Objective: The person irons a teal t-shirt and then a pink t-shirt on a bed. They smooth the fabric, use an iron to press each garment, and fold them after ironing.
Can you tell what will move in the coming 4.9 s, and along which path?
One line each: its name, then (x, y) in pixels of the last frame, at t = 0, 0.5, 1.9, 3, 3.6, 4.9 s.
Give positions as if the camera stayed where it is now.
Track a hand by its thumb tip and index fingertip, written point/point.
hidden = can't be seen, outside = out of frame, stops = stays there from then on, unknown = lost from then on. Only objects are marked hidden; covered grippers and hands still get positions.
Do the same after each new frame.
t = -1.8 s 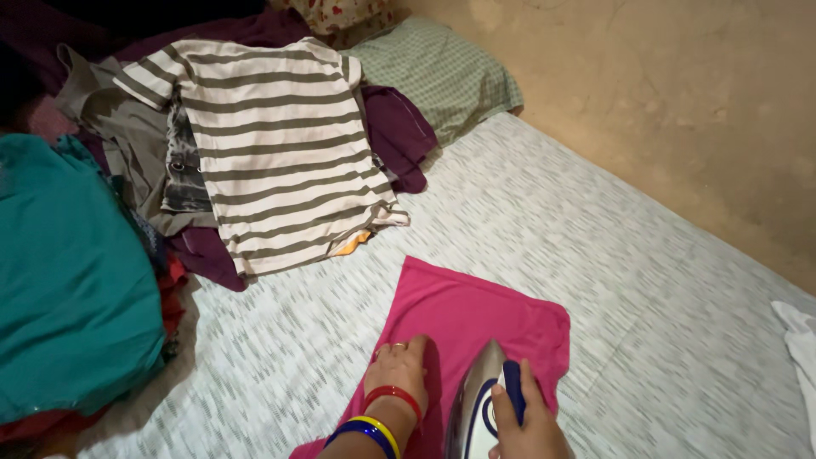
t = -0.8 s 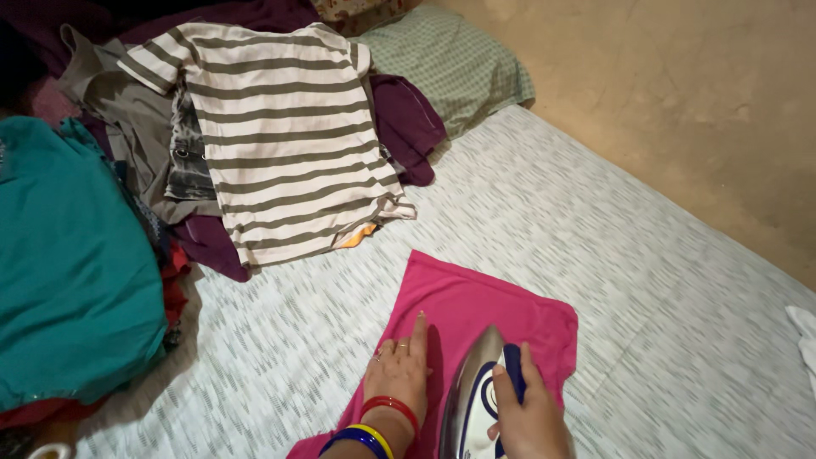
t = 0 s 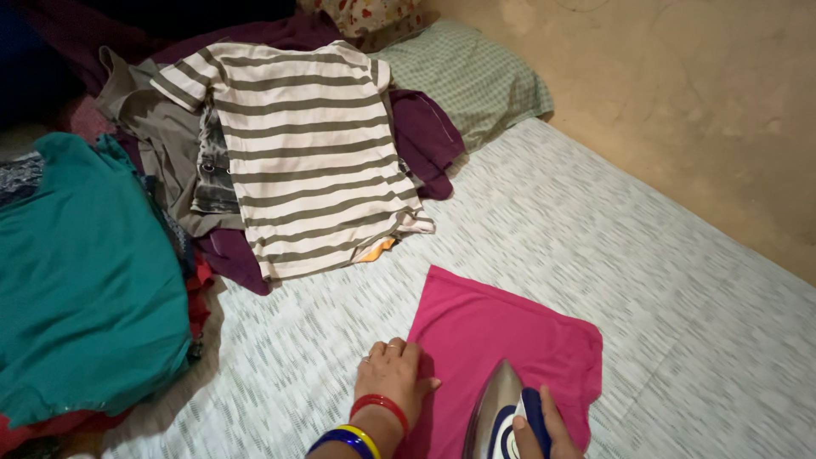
white and blue iron: (505, 422) (499, 431) outside (498, 438) (485, 401) outside
pink t-shirt: (478, 363) (475, 366) (465, 410) (447, 401) (444, 392) (479, 392)
left hand: (433, 385)/(412, 359) (428, 367)/(414, 358) (426, 362)/(418, 358) (408, 336)/(391, 318) (403, 316)/(392, 319) (426, 348)/(402, 309)
right hand: (519, 421)/(541, 393) (505, 404)/(534, 363) (499, 426)/(532, 388) (495, 399)/(526, 374) (490, 380)/(520, 355) (522, 437)/(545, 418)

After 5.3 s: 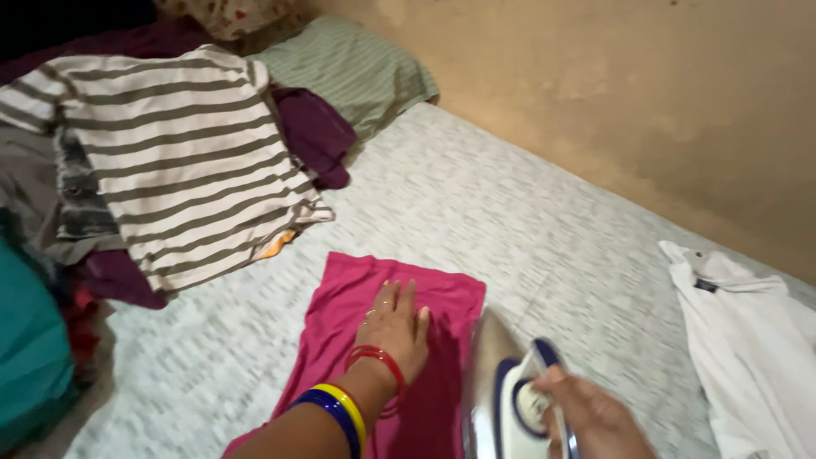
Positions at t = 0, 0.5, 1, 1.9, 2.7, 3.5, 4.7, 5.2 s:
white and blue iron: (516, 395) (665, 363) (661, 389) stops
pink t-shirt: (376, 370) (392, 366) (392, 366) (386, 350) (331, 206) (315, 176) (343, 211) (326, 242)
left hand: (425, 309)/(408, 280) (521, 331)/(498, 298) (487, 347)/(471, 316) (389, 369)/(373, 332) (331, 46)/(338, 91) (335, 48)/(356, 21) (380, 91)/(381, 100) (386, 137)/(399, 117)
right hand: (553, 371)/(540, 396) (569, 402)/(593, 383) (561, 424)/(595, 414) (419, 337)/(458, 327) (322, 110)/(301, 95) (377, 175)/(385, 158) (405, 111)/(423, 102) (416, 118)/(417, 110)

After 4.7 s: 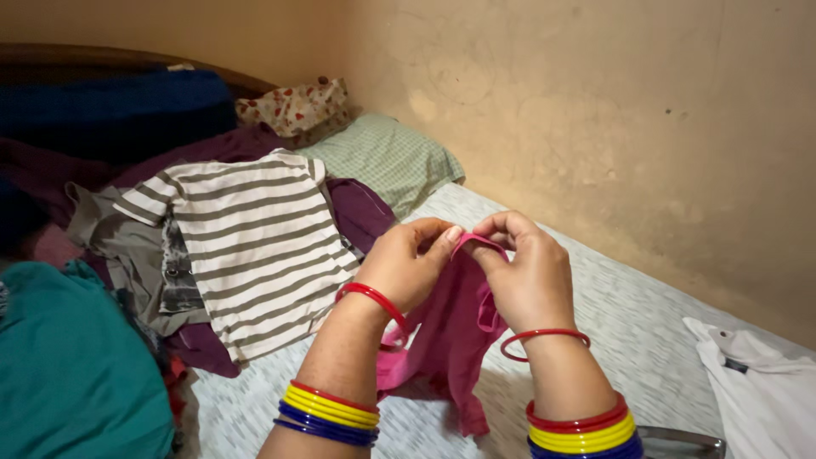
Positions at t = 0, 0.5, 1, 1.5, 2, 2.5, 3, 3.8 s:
pink t-shirt: (453, 325) (438, 343) (432, 344) (443, 352) (442, 347) (445, 350) (441, 353) (459, 251)
left hand: (457, 235)/(452, 234) (457, 260)/(462, 242) (441, 248)/(454, 239) (468, 262)/(472, 248) (464, 250)/(463, 248) (462, 265)/(454, 251) (469, 264)/(469, 262) (385, 228)/(385, 191)
right hand: (473, 245)/(483, 238) (480, 249)/(478, 242) (461, 267)/(449, 243) (470, 255)/(469, 261) (472, 258)/(471, 262) (473, 275)/(473, 259) (477, 268)/(484, 250) (559, 209)/(552, 188)

